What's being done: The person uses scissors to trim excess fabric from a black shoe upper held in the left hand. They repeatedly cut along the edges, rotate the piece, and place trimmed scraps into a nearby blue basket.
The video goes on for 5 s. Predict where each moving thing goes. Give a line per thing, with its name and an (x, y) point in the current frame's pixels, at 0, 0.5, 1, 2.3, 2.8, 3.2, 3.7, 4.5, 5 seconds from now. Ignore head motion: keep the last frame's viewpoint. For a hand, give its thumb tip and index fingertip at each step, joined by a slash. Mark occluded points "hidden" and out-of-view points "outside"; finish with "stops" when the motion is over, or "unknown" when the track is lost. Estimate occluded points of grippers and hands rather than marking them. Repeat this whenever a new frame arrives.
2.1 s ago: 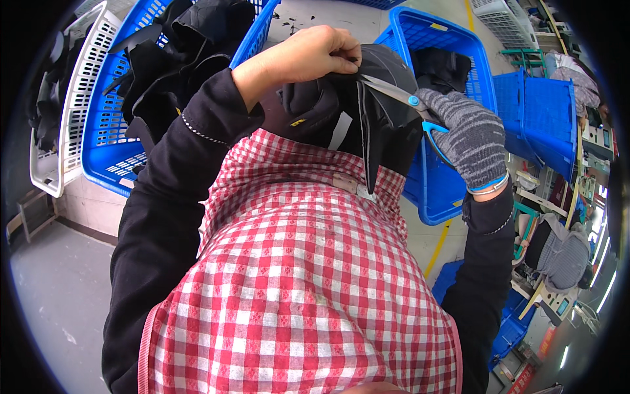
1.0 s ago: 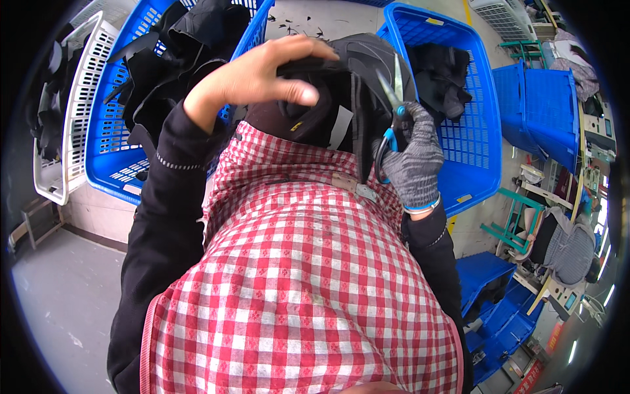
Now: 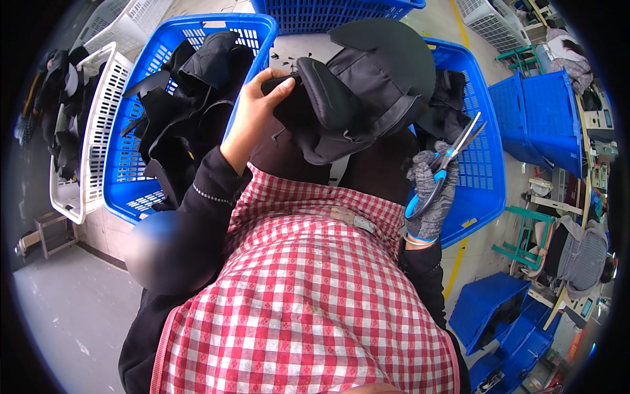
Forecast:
black shoe upper: (359, 91) (392, 142) (332, 120) (335, 143) (334, 141) (350, 134) (367, 144) stops
scissors with blue and black handles: (448, 158) (423, 179) (447, 173) (364, 184) (366, 181) (414, 182) (384, 189) (398, 192) (401, 193)
left hand: (296, 84)/(293, 82) (374, 164)/(386, 130) (339, 131)/(354, 102) (345, 145)/(348, 141) (348, 148)/(351, 142) (354, 137)/(361, 130) (362, 159)/(364, 149) (363, 169)/(367, 157) (362, 175)/(365, 163)
right hand: (435, 167)/(439, 144) (395, 182)/(414, 162) (442, 176)/(434, 159) (352, 197)/(351, 184) (356, 196)/(356, 182) (419, 180)/(392, 182) (380, 210)/(372, 195) (395, 208)/(386, 194) (407, 207)/(390, 201)

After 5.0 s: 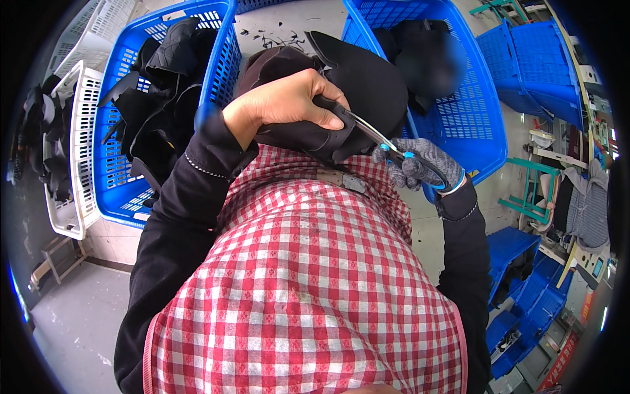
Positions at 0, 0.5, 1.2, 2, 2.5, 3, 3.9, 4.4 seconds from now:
black shoe upper: (345, 100) (345, 99) (345, 103) (340, 97) (336, 97) (294, 69) (302, 72) (324, 105)
scissors with blue and black handles: (389, 147) (389, 143) (384, 144) (370, 140) (391, 112) (415, 103) (459, 73) (389, 63)
left hand: (340, 132)/(343, 118) (338, 125)/(345, 107) (333, 123)/(326, 121) (331, 119)/(324, 116) (333, 115)/(331, 99) (264, 21)/(270, 20) (251, 55)/(262, 26) (314, 49)/(315, 40)
right hand: (397, 161)/(379, 157) (389, 173)/(382, 142) (386, 171)/(377, 146) (366, 164)/(364, 138) (398, 127)/(370, 122) (389, 126)/(394, 100) (406, 101)/(419, 65) (381, 82)/(381, 61)

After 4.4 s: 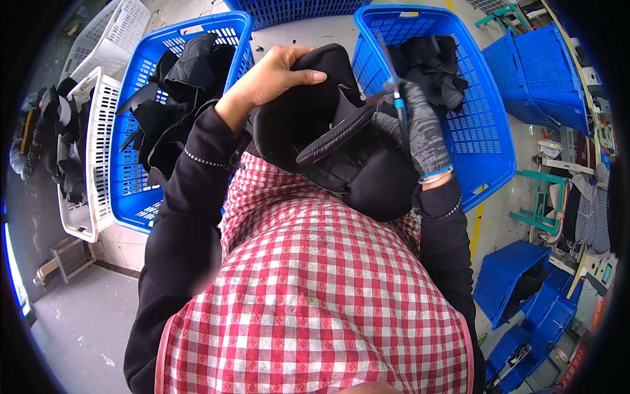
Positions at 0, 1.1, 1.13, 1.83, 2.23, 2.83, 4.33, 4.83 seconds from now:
black shoe upper: (335, 133) (350, 144) (351, 144) (366, 148) (375, 149) (381, 145) (375, 138) (376, 138)
scissors with blue and black handles: (397, 91) (389, 97) (390, 98) (400, 105) (430, 134) (425, 126) (420, 122) (419, 122)
left hand: (325, 79)/(325, 68) (349, 83)/(357, 71) (351, 86)/(361, 74) (371, 115)/(376, 103) (377, 120)/(384, 112) (382, 112)/(386, 108) (378, 96)/(375, 93) (380, 105)/(384, 98)
right hand: (389, 110)/(389, 88) (378, 120)/(383, 93) (379, 122)/(384, 94) (392, 129)/(389, 117) (445, 153)/(440, 123) (434, 133)/(434, 122) stops

